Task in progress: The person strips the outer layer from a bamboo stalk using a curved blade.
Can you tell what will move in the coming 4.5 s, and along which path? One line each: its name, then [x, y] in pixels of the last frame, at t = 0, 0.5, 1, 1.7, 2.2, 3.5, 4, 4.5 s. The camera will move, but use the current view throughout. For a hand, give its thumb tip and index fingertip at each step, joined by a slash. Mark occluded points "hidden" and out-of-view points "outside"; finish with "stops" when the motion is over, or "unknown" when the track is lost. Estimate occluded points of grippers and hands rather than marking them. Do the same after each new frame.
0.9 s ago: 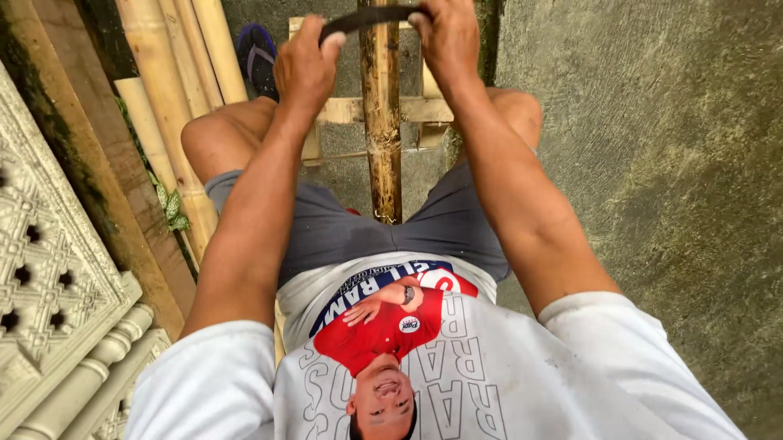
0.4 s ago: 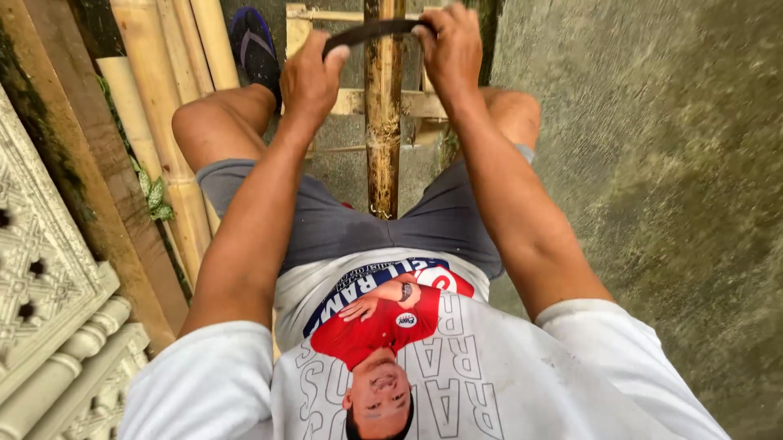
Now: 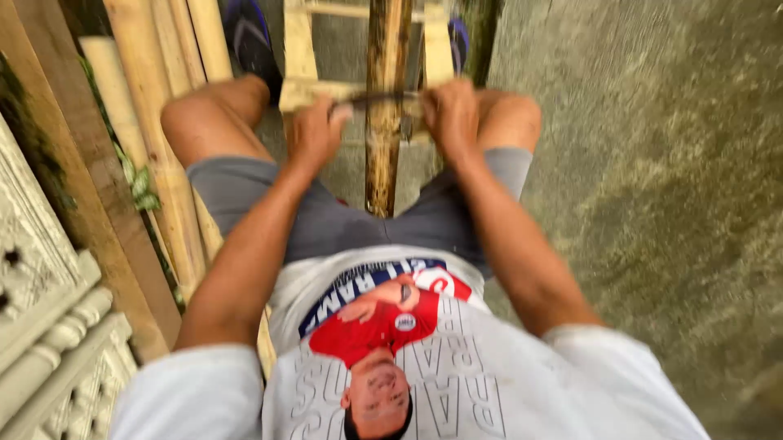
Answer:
dark curved blade: [384, 97] [380, 92] [378, 90] [380, 81] [371, 16] [368, 81] [370, 90] hidden
left hand: [347, 95]/[336, 97] [347, 106]/[341, 105] [348, 112]/[339, 111] [344, 100]/[337, 103] [350, 31]/[343, 25] [336, 93]/[323, 96] [344, 104]/[332, 97] [330, 112]/[327, 112]
right hand: [421, 82]/[429, 80] [416, 95]/[422, 94] [415, 90]/[423, 86] [414, 81]/[423, 77] [421, 9]/[425, 21] [406, 84]/[409, 80] [409, 92]/[411, 86] [541, 116]/[541, 126]

